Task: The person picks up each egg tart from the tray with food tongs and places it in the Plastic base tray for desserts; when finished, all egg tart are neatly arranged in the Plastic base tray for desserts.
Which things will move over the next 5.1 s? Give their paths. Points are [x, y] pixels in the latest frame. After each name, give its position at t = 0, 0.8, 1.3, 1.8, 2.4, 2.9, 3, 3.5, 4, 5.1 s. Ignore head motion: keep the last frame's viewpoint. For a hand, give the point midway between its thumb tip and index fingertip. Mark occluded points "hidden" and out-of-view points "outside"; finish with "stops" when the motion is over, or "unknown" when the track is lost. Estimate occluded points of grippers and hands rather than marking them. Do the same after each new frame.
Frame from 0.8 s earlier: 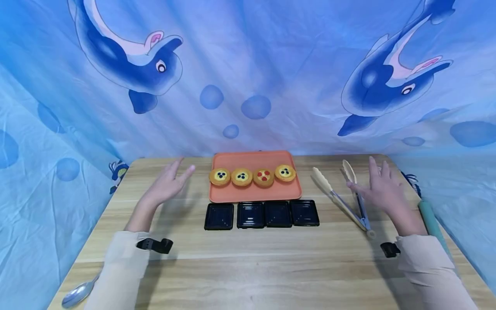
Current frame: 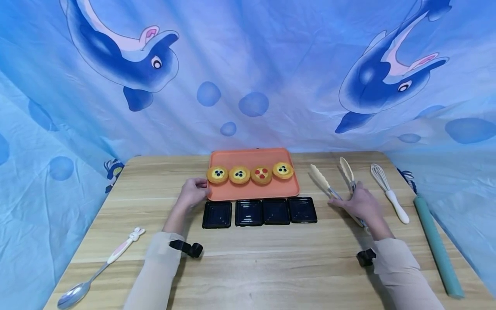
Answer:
metal tongs with cream tips: [343, 191] [346, 181] [332, 174] [312, 176] [307, 177] [311, 173] [312, 172] [326, 176] [338, 196] [340, 212]
egg tart with blueberries: [283, 171] [283, 171] [283, 171] [283, 171] [283, 171] [285, 168] [286, 167] [294, 169] [303, 189] [305, 207]
right hand: [343, 194] [343, 191] [330, 181] [312, 178] [309, 183] [313, 178] [315, 176] [330, 180] [342, 199] [344, 214]

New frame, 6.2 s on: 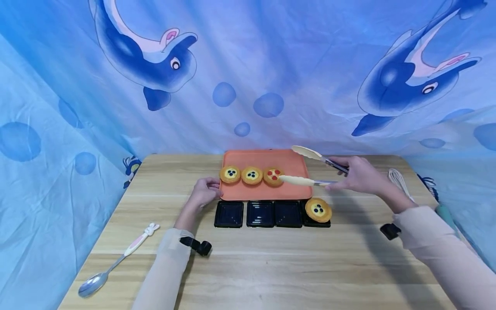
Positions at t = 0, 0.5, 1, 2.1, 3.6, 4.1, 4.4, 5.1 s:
metal tongs with cream tips: [323, 172] [303, 177] [301, 180] [317, 180] [321, 211] [322, 204] [326, 197] [302, 166]
egg tart with red berries: [274, 177] [274, 177] [274, 175] [284, 175] [288, 209] stops
right hand: [325, 173] [303, 179] [302, 182] [318, 183] [324, 213] [328, 207] [330, 200] [303, 167]

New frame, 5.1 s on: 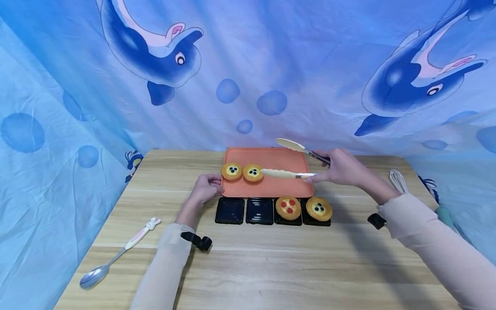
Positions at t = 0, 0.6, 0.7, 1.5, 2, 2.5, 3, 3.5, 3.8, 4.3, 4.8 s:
metal tongs with cream tips: [305, 164] [280, 172] [279, 172] [281, 173] [292, 167] [305, 180] [295, 196] [290, 201] [289, 203] [289, 202] [291, 189]
egg tart with blueberries: [253, 173] [253, 173] [253, 173] [255, 171] [261, 165] [268, 178] [262, 199] [260, 206] stops
right hand: [305, 166] [279, 175] [278, 175] [281, 174] [293, 173] [307, 183] [297, 199] [292, 204] [290, 205] [290, 204] [293, 191]

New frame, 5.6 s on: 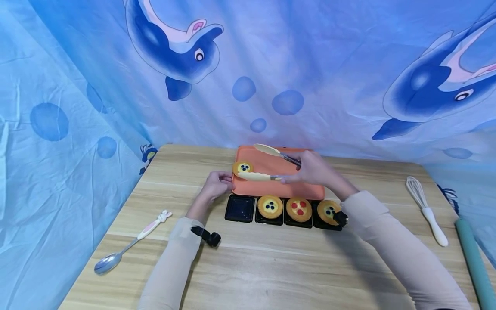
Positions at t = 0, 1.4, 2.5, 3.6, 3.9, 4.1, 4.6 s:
metal tongs with cream tips: [279, 167] [268, 164] [269, 196] [271, 196] [310, 186] [340, 182] [372, 191]
egg tart with blueberries: [243, 169] [244, 161] [239, 198] [239, 205] stops
right hand: [276, 168] [268, 168] [269, 198] [277, 197] [314, 188] [342, 187] [372, 203]

